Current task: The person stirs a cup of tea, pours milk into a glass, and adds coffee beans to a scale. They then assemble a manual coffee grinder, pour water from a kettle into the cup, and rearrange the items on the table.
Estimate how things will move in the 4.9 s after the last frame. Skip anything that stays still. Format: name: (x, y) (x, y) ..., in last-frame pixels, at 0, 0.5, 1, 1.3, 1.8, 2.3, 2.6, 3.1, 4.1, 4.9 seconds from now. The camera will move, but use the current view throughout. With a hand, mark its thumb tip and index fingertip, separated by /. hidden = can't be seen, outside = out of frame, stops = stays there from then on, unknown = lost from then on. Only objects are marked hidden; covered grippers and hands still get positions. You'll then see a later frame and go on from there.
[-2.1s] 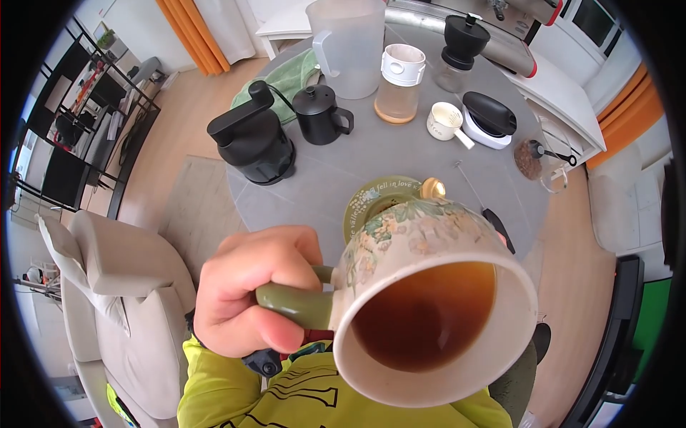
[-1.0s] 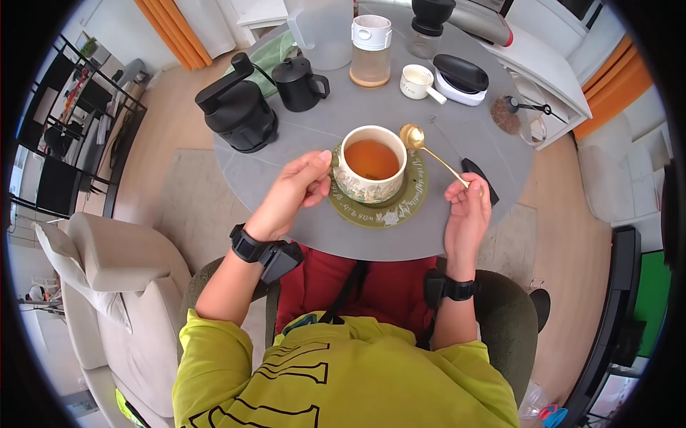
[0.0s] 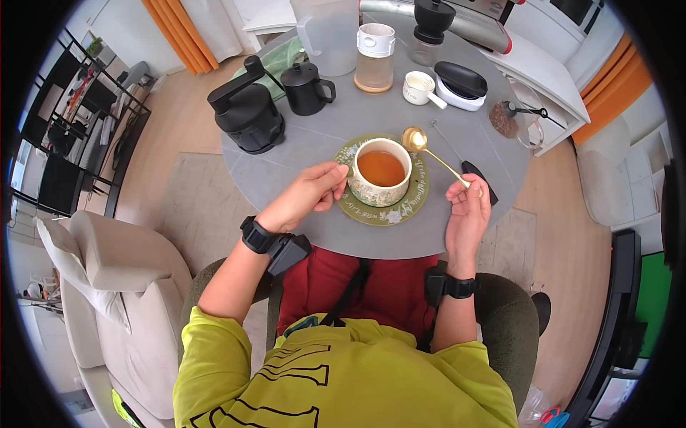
floral teacup with green handle: (381, 172) (380, 174) (380, 173) (380, 173) (380, 173) (380, 173) (380, 173) (380, 173) (370, 130) (368, 128)
green patterned saucer: (381, 182) (381, 182) (381, 182) (381, 182) (381, 182) (381, 182) (381, 182) (379, 181) (368, 140) (368, 138)
gold spoon: (441, 160) (441, 158) (402, 170) (404, 173) (410, 181) (419, 175) (434, 158) (420, 171) (405, 131) (401, 139)
left hand: (343, 164)/(342, 187) (345, 172)/(346, 189) (345, 174)/(345, 185) (345, 175)/(345, 182) (345, 174)/(345, 183) (345, 174)/(345, 183) (336, 176)/(337, 172) (328, 188)/(327, 164) (328, 146)/(330, 126) (301, 149)/(309, 149)
right hand: (479, 183)/(465, 177) (482, 181)/(467, 175) (430, 168)/(426, 168) (428, 173)/(425, 169) (446, 203)/(439, 192) (456, 200)/(446, 190) (465, 181)/(454, 172) (434, 197)/(430, 186) (412, 141)/(411, 141) (484, 165)/(480, 160)

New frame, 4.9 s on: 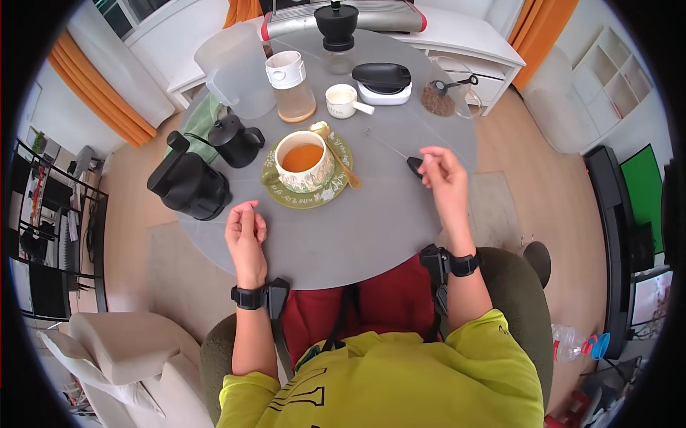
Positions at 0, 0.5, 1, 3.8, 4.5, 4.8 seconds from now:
black handheld milk frother: (422, 170) (423, 173) (423, 173) (270, 117) (281, 112) (286, 110)
left hand: (247, 205)/(255, 202) (250, 209)/(262, 216) (256, 211)/(266, 216) (257, 212)/(269, 219) unknown
right hand: (427, 157)/(422, 153) (419, 181)/(426, 162) (418, 176)/(426, 159) (303, 94)/(294, 98) (314, 90)/(305, 94) (321, 92)/(309, 94)

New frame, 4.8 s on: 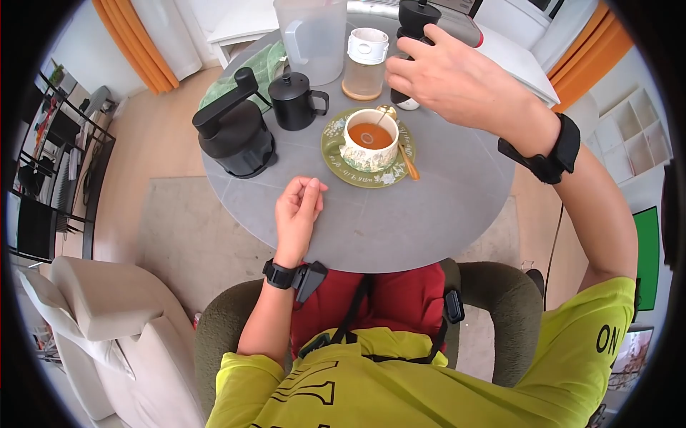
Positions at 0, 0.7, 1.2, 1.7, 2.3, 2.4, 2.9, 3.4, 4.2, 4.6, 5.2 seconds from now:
black handheld milk frother: (402, 83) (507, 149) (476, 178) stops
small white milk pitcher with handle: (407, 103) (407, 103) (407, 103) (407, 103) (407, 103) (407, 103) (406, 91) (421, 43) (385, 10) (376, 12) (374, 13)
right hand: (429, 79)/(420, 77) (501, 152)/(505, 133) (472, 182)/(481, 164) (469, 184)/(479, 165) (462, 113)/(459, 112) (451, 96)/(442, 112) (425, 93)/(416, 110) (438, 51)/(429, 63) (400, 22)/(413, 29) (395, 24)/(409, 25) (392, 29)/(407, 30)

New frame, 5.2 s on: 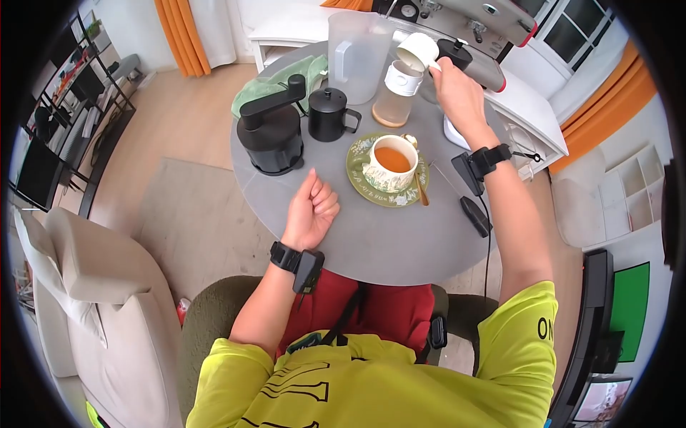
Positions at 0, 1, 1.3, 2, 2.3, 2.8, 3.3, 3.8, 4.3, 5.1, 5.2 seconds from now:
small white milk pitcher with handle: (418, 51) (447, 128) (437, 133) stops
white cylindrical filter cup: (404, 78) (404, 78) (404, 78) (404, 78) (404, 78) (404, 78) (409, 65) (412, 68) (417, 71) (432, 66) (448, 67)
right hand: (431, 70)/(443, 73) (462, 133)/(453, 145) (452, 139)/(444, 151) (448, 140)/(447, 157) (450, 101)/(459, 93) (398, 84)/(410, 55) (403, 71)/(419, 40) (401, 71)/(421, 43) (404, 74)/(421, 46) (414, 69)/(435, 43) (430, 71)/(451, 46)

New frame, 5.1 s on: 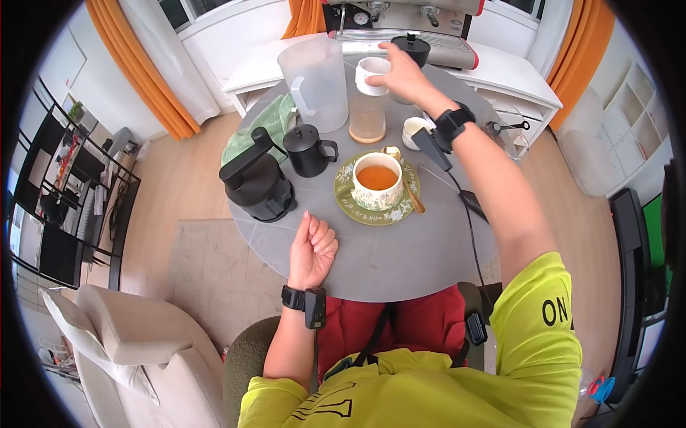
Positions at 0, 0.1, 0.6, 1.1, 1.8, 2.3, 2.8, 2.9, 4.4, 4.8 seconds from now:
white cylindrical filter cup: (373, 76) (387, 72) (421, 115) (417, 120) (383, 125) stops
clear drinking glass: (368, 116) (368, 116) (368, 116) (368, 116) (363, 117) (363, 108) (359, 99) (362, 103) (354, 98) (367, 116)
right hand: (368, 81)/(382, 46) (384, 78)/(398, 43) (418, 120)/(426, 83) (414, 122)/(422, 82) (366, 126)/(364, 83) (363, 113)/(366, 68) (355, 105)/(363, 56) (357, 108)/(363, 57) (352, 100)/(371, 54) (363, 111)/(374, 67)

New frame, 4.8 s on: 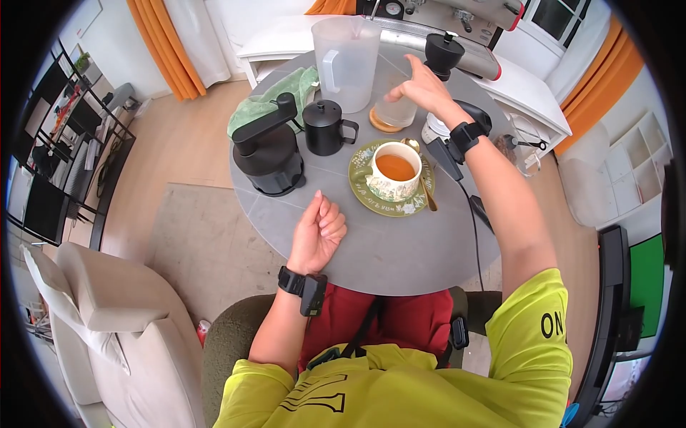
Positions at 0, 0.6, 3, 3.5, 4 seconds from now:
right hand: (393, 99)/(409, 58) (386, 96)/(408, 57) (385, 106)/(400, 64) (380, 107)/(398, 65) (449, 113)/(465, 84)

